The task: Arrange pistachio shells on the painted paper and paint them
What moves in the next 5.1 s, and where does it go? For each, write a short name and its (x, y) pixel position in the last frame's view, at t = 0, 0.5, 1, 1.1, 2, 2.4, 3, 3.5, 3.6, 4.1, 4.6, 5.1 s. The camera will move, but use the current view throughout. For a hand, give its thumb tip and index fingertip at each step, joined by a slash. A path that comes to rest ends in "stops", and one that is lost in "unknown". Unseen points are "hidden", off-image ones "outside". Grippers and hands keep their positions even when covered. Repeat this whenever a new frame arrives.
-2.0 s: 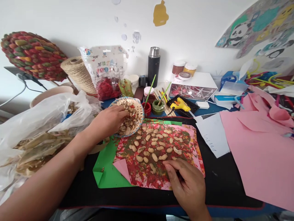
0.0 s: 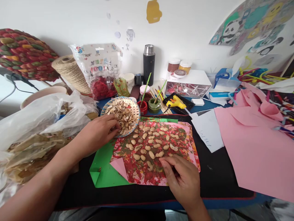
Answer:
small beige shell: hidden hidden (119, 136) (123, 149) (124, 155) hidden hidden hidden hidden (128, 155) (128, 159) hidden
left hand: (120, 128)/(119, 131) (121, 129)/(121, 129) (121, 140)/(121, 138) (122, 148)/(124, 147) (124, 149)/(125, 149) (128, 151)/(129, 153) (131, 156)/(131, 155) (131, 155)/(132, 159) (131, 154)/(131, 158) (122, 153)/(124, 154) (126, 157)/(130, 158) (127, 156)/(127, 161)

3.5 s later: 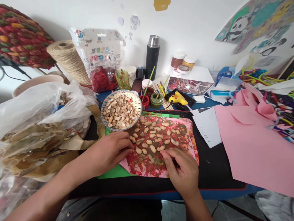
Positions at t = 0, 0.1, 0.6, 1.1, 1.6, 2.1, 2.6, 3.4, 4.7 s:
left hand: (133, 148)/(134, 152) (133, 147)/(133, 151) (124, 146)/(126, 148) (128, 150)/(131, 151) (129, 149)/(129, 154) (134, 152)/(136, 151) (135, 147)/(134, 149) (120, 145)/(125, 145) (118, 147)/(119, 145)

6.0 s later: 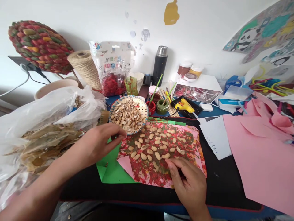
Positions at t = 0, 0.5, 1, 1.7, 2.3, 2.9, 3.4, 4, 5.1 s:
left hand: (125, 136)/(126, 137) (118, 122)/(116, 122) (120, 121)/(117, 122) (162, 133)/(158, 132) (185, 146)/(181, 146) (121, 110)/(121, 108) (121, 115)/(121, 116) (122, 124)/(119, 126) (140, 152)/(139, 155)
right hand: (170, 161)/(166, 164) (169, 161)/(166, 164) (179, 164)/(173, 165) (188, 163)/(179, 164) (186, 163)/(178, 166) (182, 163)/(174, 165) (178, 163)/(172, 165) (177, 162)/(171, 165) (175, 161)/(170, 165)

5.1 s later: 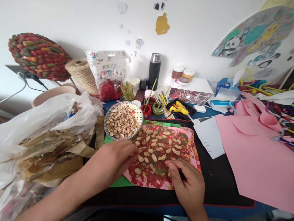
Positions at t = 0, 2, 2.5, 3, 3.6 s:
left hand: (136, 155)/(136, 157) (106, 154)/(112, 148) (112, 146)/(116, 143) unknown
right hand: (171, 162)/(165, 166) (167, 157)/(164, 164) (172, 146)/(166, 153) (170, 147)/(165, 155) (173, 146)/(166, 150)

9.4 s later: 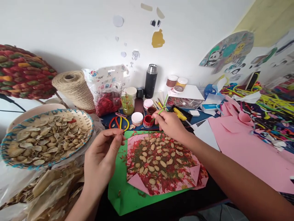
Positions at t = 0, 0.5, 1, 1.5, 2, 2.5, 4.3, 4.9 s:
green paintbrush with red tip: (159, 113) (162, 115) (162, 122) (162, 123) (163, 120) stops
left hand: (121, 136)/(121, 133) (124, 132)/(124, 130) (133, 127)/(133, 126) (143, 128)/(140, 128) (151, 136)/(154, 133) (145, 137)/(147, 132) (146, 144)/(147, 137) (140, 143)/(145, 139)
right hand: (156, 113)/(156, 120) (158, 115)/(157, 123) (156, 119)/(159, 129) (158, 124)/(155, 119) (178, 129)/(174, 126) (175, 132)/(172, 129) unknown

